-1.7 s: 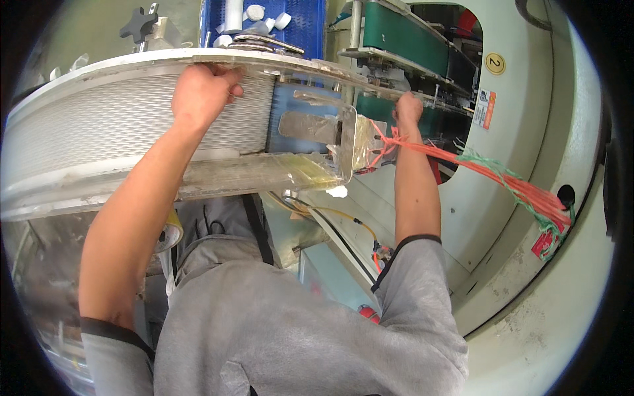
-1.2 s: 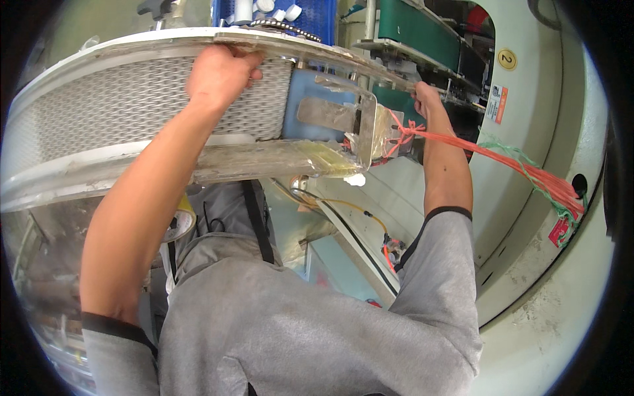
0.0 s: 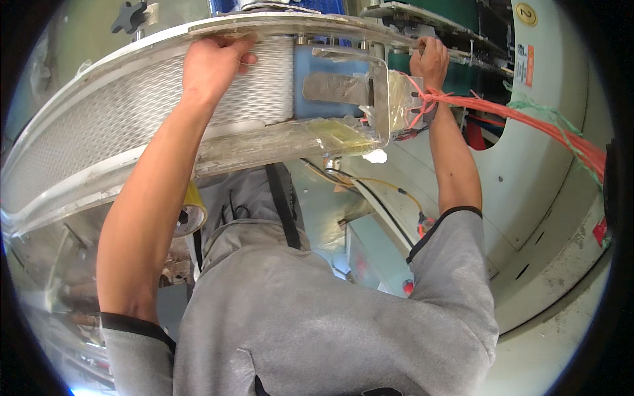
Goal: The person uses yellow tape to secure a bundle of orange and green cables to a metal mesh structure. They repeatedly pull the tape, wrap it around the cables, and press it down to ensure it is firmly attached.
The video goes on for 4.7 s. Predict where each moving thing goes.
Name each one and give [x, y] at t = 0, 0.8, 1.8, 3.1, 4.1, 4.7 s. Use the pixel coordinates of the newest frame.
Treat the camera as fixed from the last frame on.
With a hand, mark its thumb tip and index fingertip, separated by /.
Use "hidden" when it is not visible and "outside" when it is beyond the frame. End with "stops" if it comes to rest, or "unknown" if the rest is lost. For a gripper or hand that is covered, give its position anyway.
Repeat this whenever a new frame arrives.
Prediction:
left hand: [253, 38]/[247, 49] [325, 40]/[334, 41] [139, 133]/[133, 117] [129, 130]/[126, 127] [142, 130]/[140, 124] [148, 140]/[145, 133]
right hand: [418, 49]/[420, 42] [410, 86]/[422, 84] [381, 64]/[368, 46] [472, 133]/[499, 114] outside/[218, 12] [246, 171]/[243, 154]

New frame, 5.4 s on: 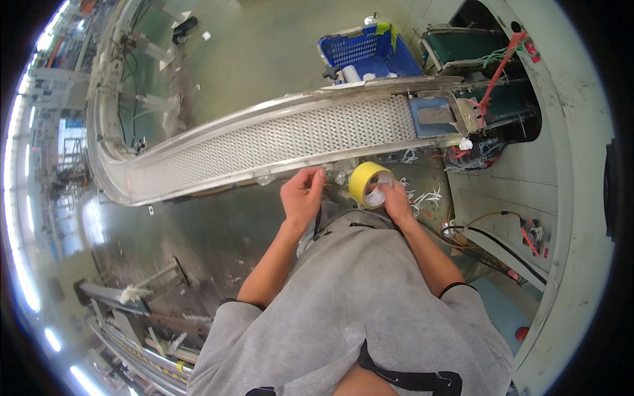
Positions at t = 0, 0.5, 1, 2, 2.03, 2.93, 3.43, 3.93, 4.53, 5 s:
yellow tape roll: [371, 185] [393, 173] [391, 184] [399, 214] [401, 213] [393, 192] [388, 190] [444, 208] [449, 211] [477, 262]
strip of clear tape: hidden hidden hidden hidden hidden hidden hidden [307, 189] [257, 249] [167, 381]
left hand: [322, 172]/[322, 172] [369, 198]/[366, 182] [366, 208]/[377, 197] [361, 209]/[359, 203] [363, 209]/[361, 204] [363, 180]/[358, 185] [357, 169]/[353, 178] [164, 153]/[170, 167] [90, 236]/[98, 240] [77, 303]/[79, 299]
right hand: [379, 185]/[372, 177] [401, 169]/[380, 174] [403, 174]/[384, 192] [389, 214]/[384, 198] [390, 213]/[383, 198] [388, 189]/[386, 167] [381, 207]/[382, 162] [438, 225]/[432, 181] [433, 231]/[438, 205] [484, 313]/[480, 318]

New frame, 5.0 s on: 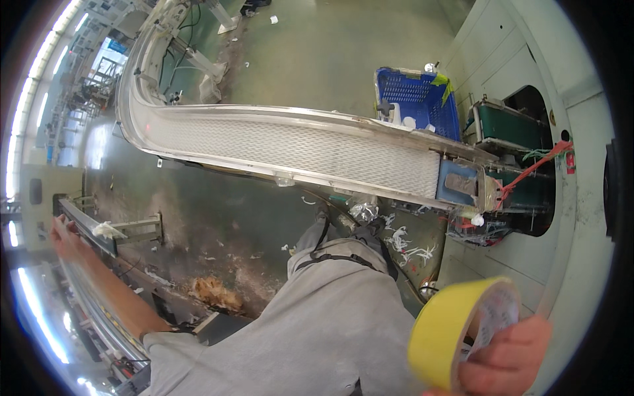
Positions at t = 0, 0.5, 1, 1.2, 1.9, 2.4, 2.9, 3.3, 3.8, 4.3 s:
yellow tape roll: [464, 332] [481, 321] [454, 246] [417, 232] [367, 210] stops
strip of clear tape: [124, 342] [128, 363] [208, 361] [191, 351] [135, 309] [129, 282] [274, 160] [441, 59] hidden hidden
left hand: [54, 219]/[58, 216] [54, 249]/[58, 246] [40, 249]/[44, 248] unknown
right hand: [454, 375]/[451, 377] [448, 383]/[440, 390] [472, 252]/[467, 250] [434, 228]/[432, 231] [343, 234]/[350, 214] [190, 348]/[176, 334] [459, 193]/[453, 188] [514, 158]/[512, 154] [496, 170]/[501, 167] [508, 144]/[507, 135]

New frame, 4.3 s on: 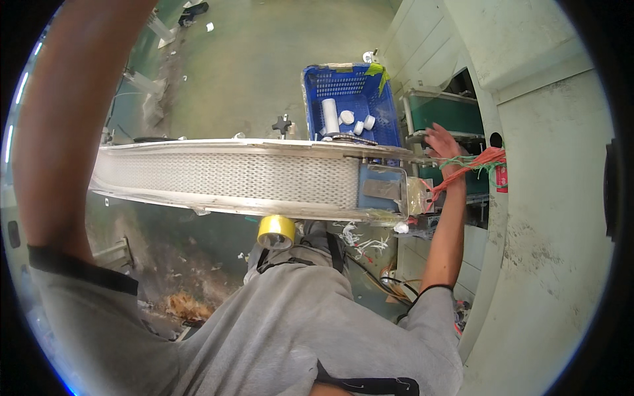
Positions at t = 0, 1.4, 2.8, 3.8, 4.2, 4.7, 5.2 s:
left hand: outside outside [322, 163]/[324, 155] [320, 167]/[321, 162] [321, 166]/[321, 163] [328, 156]/[328, 153] [324, 155]/[327, 149]
right hand: [436, 139]/[437, 127] [406, 115]/[399, 107] [485, 172]/[487, 172] [487, 171]/[488, 170] [493, 190]/[495, 190] [502, 176]/[503, 175] [497, 182]/[497, 181]

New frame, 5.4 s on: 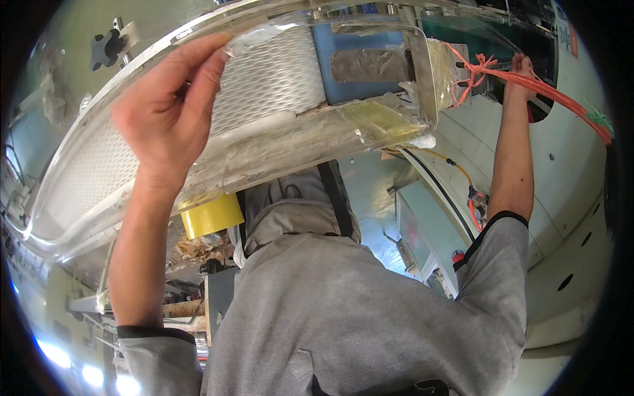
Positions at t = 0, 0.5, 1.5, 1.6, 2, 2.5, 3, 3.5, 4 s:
strip of clear tape: [381, 22] [450, 37] [368, 19] [380, 26] [374, 21] [380, 22] [374, 17] [375, 21] [382, 22]
left hand: [221, 52]/[224, 35] [248, 42]/[250, 22] [200, 68]/[197, 58] [217, 70]/[214, 59] [223, 52]/[223, 46] [231, 52]/[228, 46] [228, 51]/[224, 47] [228, 50]/[226, 53] [227, 50]/[227, 56]
right hand: [525, 59]/[524, 57] [539, 76]/[536, 73] [509, 38]/[508, 35] [512, 42]/[511, 39] [511, 34]/[511, 34] [512, 35]/[511, 34] [511, 27]/[511, 27] [512, 29]/[509, 32] [504, 26]/[497, 25]

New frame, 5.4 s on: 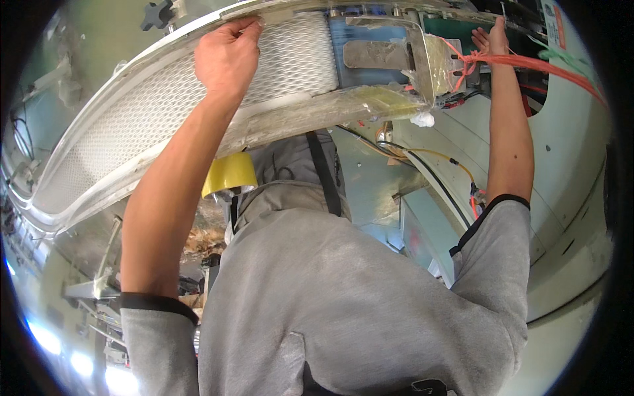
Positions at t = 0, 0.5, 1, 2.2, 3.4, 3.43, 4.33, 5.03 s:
strip of clear tape: [381, 8] [368, 5] [362, 3] stops
left hand: [258, 25]/[252, 26] [259, 21]/[255, 28] [294, 30]/[306, 31] [319, 3]/outside [271, 9]/outside [269, 10]/outside [268, 10]/outside [269, 9]/[282, 0]
right hand: [498, 17]/[484, 24] [477, 26]/[465, 29] [453, 14]/[444, 18] [443, 0]/[420, 7] [492, 22]/[466, 19] [492, 19]/[464, 15] [459, 10]/[456, 13] [465, 4]/[456, 13]

